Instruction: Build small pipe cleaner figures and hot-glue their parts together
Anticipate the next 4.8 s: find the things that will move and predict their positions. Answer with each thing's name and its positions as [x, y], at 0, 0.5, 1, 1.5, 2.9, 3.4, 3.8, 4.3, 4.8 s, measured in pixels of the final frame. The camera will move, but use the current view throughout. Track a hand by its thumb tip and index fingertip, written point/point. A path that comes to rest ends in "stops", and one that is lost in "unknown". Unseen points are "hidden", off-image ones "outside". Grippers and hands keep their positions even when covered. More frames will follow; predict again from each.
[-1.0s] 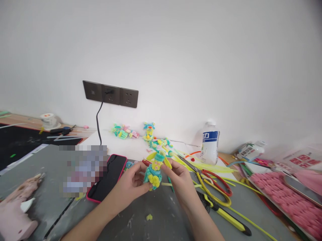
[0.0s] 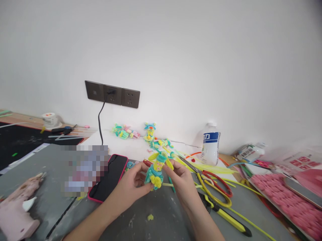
teal and yellow pipe cleaner figure: [156, 171] [157, 171] [157, 170] [157, 169] [157, 171] [157, 171] [157, 171] [155, 167] [149, 160]
left hand: [157, 185]/[151, 178] [158, 185]/[152, 178] [158, 183]/[152, 178] [157, 181]/[151, 175] [155, 183]/[153, 177] [155, 182]/[153, 176] [156, 182]/[152, 178] [153, 179]/[150, 171] [151, 171]/[138, 170]
right hand: [163, 165]/[163, 169] [163, 165]/[163, 170] [163, 164]/[162, 167] [164, 164]/[162, 167] [163, 165]/[160, 167] [163, 165]/[160, 167] [163, 166]/[160, 167] [165, 165]/[164, 166] [150, 180]/[149, 170]

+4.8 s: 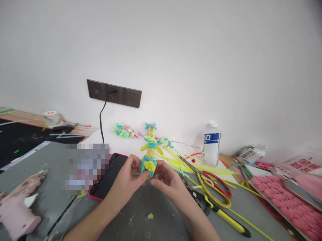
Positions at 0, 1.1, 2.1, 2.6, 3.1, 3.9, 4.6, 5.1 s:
teal and yellow pipe cleaner figure: [150, 159] [165, 152] [161, 154] [158, 156] [156, 157] [153, 158] [153, 158] [150, 159]
small yellow pipe cleaner piece: [150, 216] [150, 216] [147, 167] [147, 166] [144, 163] [142, 164] [144, 163] [142, 160]
left hand: [151, 170]/[139, 169] [159, 215]/[156, 206] [149, 166]/[151, 165] [149, 166]/[148, 170] [146, 162]/[149, 162] [146, 164]/[144, 164] [145, 162]/[142, 163] [139, 160]/[140, 161]
right hand: [150, 179]/[149, 169] [168, 163]/[165, 163] [163, 164]/[158, 162] [159, 166]/[155, 164] [155, 168]/[152, 163] [153, 169]/[151, 166] stops

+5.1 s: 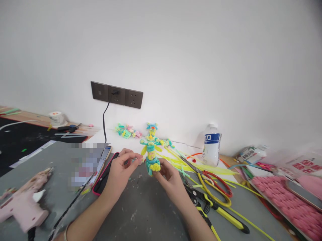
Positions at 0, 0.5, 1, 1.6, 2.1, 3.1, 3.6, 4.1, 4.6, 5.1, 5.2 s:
teal and yellow pipe cleaner figure: [152, 158] [152, 160] [150, 162] [149, 164] stops
right hand: [153, 168]/[151, 166] [152, 170]/[150, 167] [151, 172]/[148, 167] [150, 174]/[148, 168] [150, 174]/[148, 169] [153, 172]/[150, 166] [153, 174]/[149, 164] stops

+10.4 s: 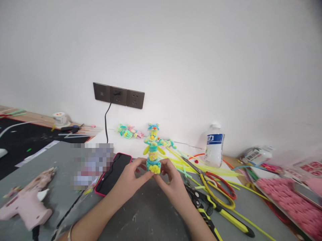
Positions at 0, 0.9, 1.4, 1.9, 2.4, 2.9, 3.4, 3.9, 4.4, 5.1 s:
teal and yellow pipe cleaner figure: [153, 159] [150, 159] [151, 164] [151, 162] [150, 162] [150, 162] [151, 164] [156, 172] [154, 177] [154, 177]
short teal pipe cleaner: hidden [173, 177] [173, 177] [173, 177] [173, 177] [172, 178] [163, 174] [168, 170] [156, 171] [151, 177]
black and yellow wire cutters: [198, 202] [186, 188] [182, 183] stops
left hand: [152, 171]/[153, 165] [149, 166]/[145, 157] [150, 171]/[142, 166] [148, 169]/[140, 166] [146, 168]/[138, 165] [145, 168]/[138, 166] [146, 169]/[139, 166] [148, 178]/[143, 177] [152, 173]/[152, 174] [155, 177]/[157, 177]
right hand: [155, 172]/[157, 169] [181, 160]/[180, 159] [176, 167]/[173, 163] [176, 163]/[173, 160] [175, 162]/[175, 160] [174, 166]/[173, 164] [168, 175]/[168, 178] [171, 160]/[170, 155] [162, 166]/[164, 165] [160, 171]/[161, 173]

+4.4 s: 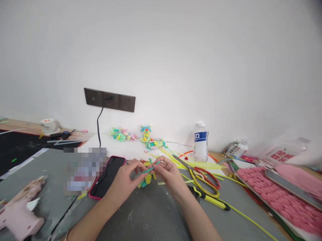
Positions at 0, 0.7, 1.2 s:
short teal pipe cleaner: [149, 170] [144, 175] [145, 171]
black and yellow wire cutters: [191, 191] [191, 191] [183, 193]
right hand: [154, 165]/[156, 164] [152, 170]/[153, 172] [188, 174]/[190, 190]

